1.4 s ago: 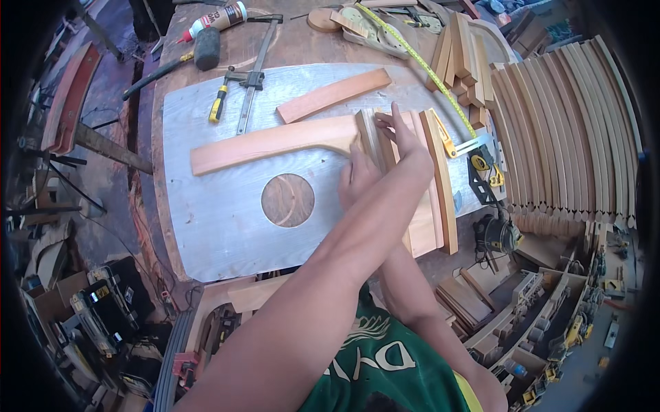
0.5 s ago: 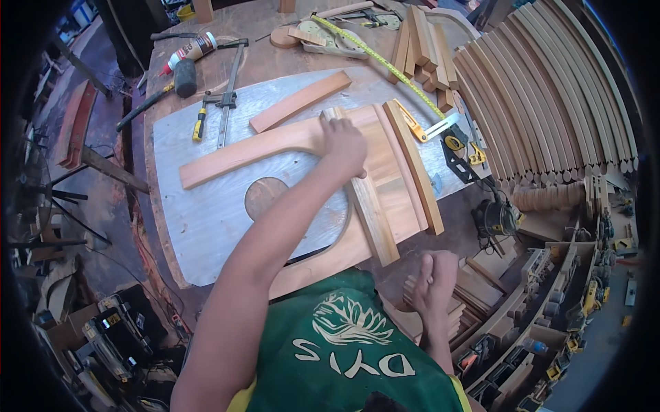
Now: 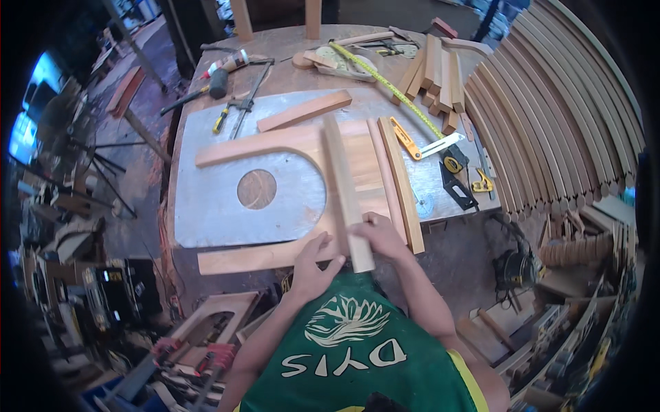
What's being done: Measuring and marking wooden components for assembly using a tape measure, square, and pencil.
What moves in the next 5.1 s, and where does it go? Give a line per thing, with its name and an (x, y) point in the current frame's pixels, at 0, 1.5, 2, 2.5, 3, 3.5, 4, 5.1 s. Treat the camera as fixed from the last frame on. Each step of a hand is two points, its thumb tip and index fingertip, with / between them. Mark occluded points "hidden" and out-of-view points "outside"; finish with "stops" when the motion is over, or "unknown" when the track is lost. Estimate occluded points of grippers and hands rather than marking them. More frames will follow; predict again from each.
long slightly curved wooden rail: (345, 191) (409, 96) (395, 94) (395, 94) (366, 80) (286, 88) (241, 109) (367, 87)
left hand: (343, 259)/(326, 232) (331, 164)/(330, 142) (325, 159)/(324, 135) (326, 159)/(324, 135) (323, 156)/(321, 137) (314, 155)/(310, 139) (312, 156)/(307, 145) (322, 159)/(317, 133)
right hand: (348, 230)/(357, 225) (346, 119)/(372, 100) (322, 118)/(343, 105) (330, 123)/(351, 102) (321, 121)/(339, 97) (341, 131)/(338, 110) (344, 138)/(336, 130) (319, 134)/(333, 114)

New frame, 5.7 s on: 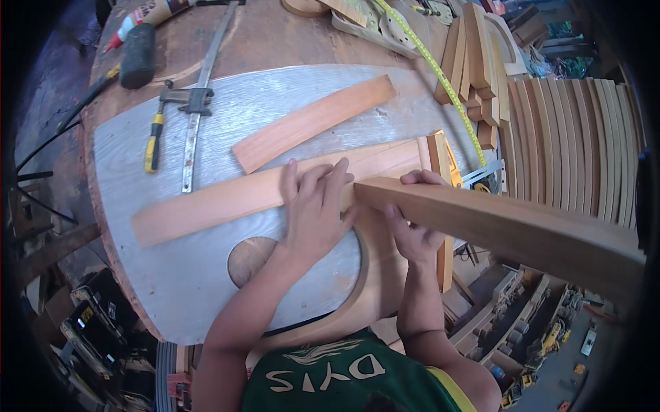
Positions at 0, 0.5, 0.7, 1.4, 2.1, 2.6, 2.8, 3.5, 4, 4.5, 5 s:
long slightly curved wooden rail: (474, 219) (450, 234) (451, 231) (448, 226) (447, 223) (442, 220) (447, 224) (443, 220) (443, 222) (438, 217) (444, 224)
left hand: (353, 207)/(343, 161) (353, 211)/(337, 175) (351, 211)/(337, 176) (353, 206)/(336, 171) (352, 210)/(344, 180) (353, 207)/(335, 167) (354, 209)/(335, 166) (351, 207)/(345, 183) (351, 208)/(346, 185) (353, 207)/(331, 165) (352, 206)/(342, 174)
right hand: (382, 206)/(418, 174) (377, 231)/(432, 185) (375, 233)/(432, 183) (377, 228)/(433, 178) (376, 229)/(432, 177) (376, 232)/(431, 177) (375, 229)/(431, 178) (369, 235)/(426, 182) (369, 234)/(427, 179) (371, 231)/(427, 180) (374, 229)/(428, 177)

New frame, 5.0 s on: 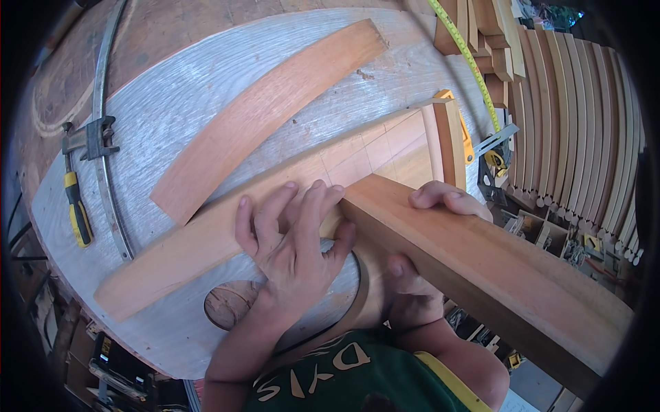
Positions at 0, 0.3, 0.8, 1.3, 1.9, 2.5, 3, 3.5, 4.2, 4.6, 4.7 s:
long slightly curved wooden rail: (472, 264) (474, 265) (477, 270) (487, 269) (524, 126) (231, 259) (258, 271) (399, 43) (457, 64) (447, 60) (449, 53)
wooden pencil: hidden hidden hidden hidden hidden (489, 244) (425, 240) (383, 246) (337, 289) (312, 280) (317, 285)
left hand: (339, 218)/(319, 183) (340, 218)/(328, 192) (340, 220)/(327, 196) (343, 222)/(329, 187) (459, 263)/(480, 194) (356, 241)/(356, 213) (369, 240)/(364, 214) (398, 221)/(376, 174) (414, 216)/(401, 149) (410, 211)/(394, 143) (411, 208)/(395, 140)
right hand: (374, 260)/(454, 194) (377, 257)/(451, 195) (372, 273)/(445, 202) (367, 249)/(435, 188) (352, 214)/(394, 171) (495, 231)/(474, 214) (444, 235)/(412, 232) (379, 250)/(384, 240) (333, 281)/(340, 271) (312, 267)/(315, 256) (313, 278)/(317, 267)

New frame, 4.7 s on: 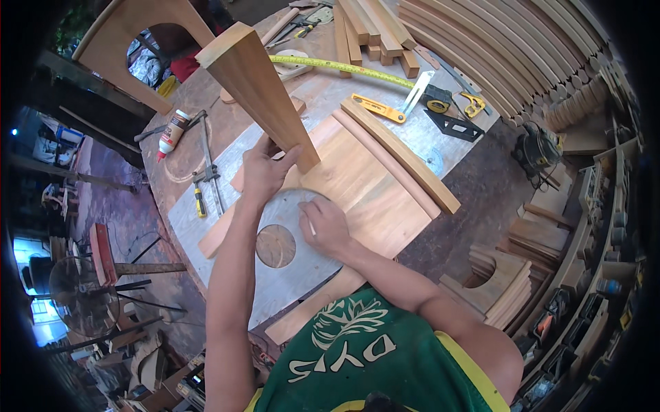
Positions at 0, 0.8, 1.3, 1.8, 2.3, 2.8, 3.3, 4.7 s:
long slightly curved wooden rail: (266, 103) (268, 105) (275, 102) (178, 266) (308, 330) (367, 349) (359, 343) (452, 87)
wooden pencil: (309, 221) (307, 190) (325, 215) (418, 223) (405, 132) (381, 141) (415, 130) hidden
left hand: (301, 148)/(287, 131) (300, 149)/(288, 132) (302, 145)/(292, 132) (230, 278)/(212, 261) (335, 334)/(315, 332) (397, 344)/(374, 348) (394, 334)/(376, 341) (460, 263)/(446, 267)
right hand: (305, 215)/(303, 207) (302, 206)/(302, 198) (324, 220)/(323, 214) (436, 207)/(411, 218) (408, 115)/(397, 129) (366, 150)/(363, 154) (407, 149)/(401, 155) (478, 120)/(471, 113)

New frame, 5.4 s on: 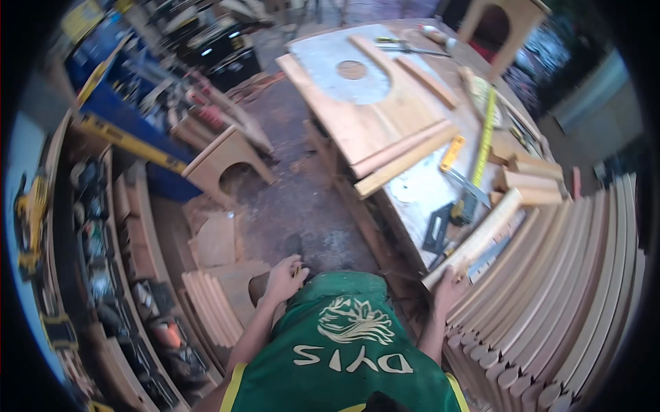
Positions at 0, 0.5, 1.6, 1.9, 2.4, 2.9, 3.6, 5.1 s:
long slightly curved wooden rail: (477, 239) (475, 237) (475, 238) (475, 239) (475, 238) (473, 236) (478, 241) (486, 249)
right hand: (451, 267)/(462, 271) (443, 272)/(464, 270) (440, 281)/(448, 278) (439, 282)/(447, 279) (435, 283)/(444, 279) (427, 276)/(451, 275) (434, 276)/(454, 265) (443, 272)/(463, 274)

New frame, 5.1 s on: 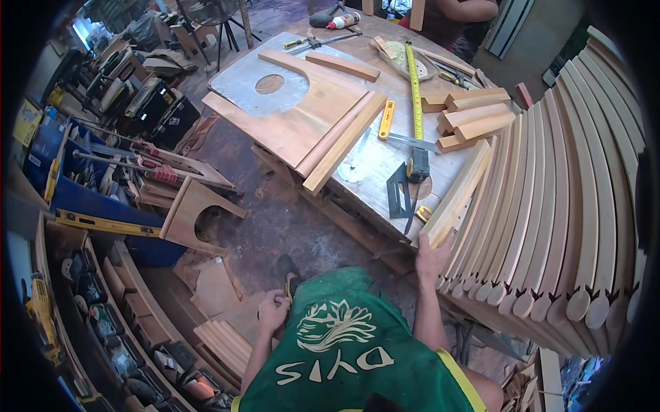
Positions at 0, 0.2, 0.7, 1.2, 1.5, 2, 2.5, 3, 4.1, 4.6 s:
wooden panel with arched cutout: (312, 116) (312, 116) (312, 116) (312, 116) (312, 116) (312, 116) (289, 91) (279, 61) (297, 125) (299, 111)
wooden pencil: hidden hidden hidden hidden hidden hidden (348, 179) (318, 152) hidden (318, 171)
left hand: (286, 299)/(281, 292) (287, 300)/(282, 292) (290, 299)/(283, 292) (276, 284)/(271, 276) (247, 249)/(242, 228) (264, 140)/(280, 125) (226, 110)/(252, 91) (247, 31)/(258, 34) (321, 84)/(327, 76) (237, 146)/(258, 125)
right hand: (422, 232)/(444, 226) (423, 233)/(448, 230) (422, 229)/(449, 227) (432, 230)/(460, 232) (431, 232)/(455, 233) (314, 214)/(330, 204) (332, 177)/(352, 172) (297, 142)/(331, 140) (302, 152)/(317, 175) (303, 154)/(313, 171)

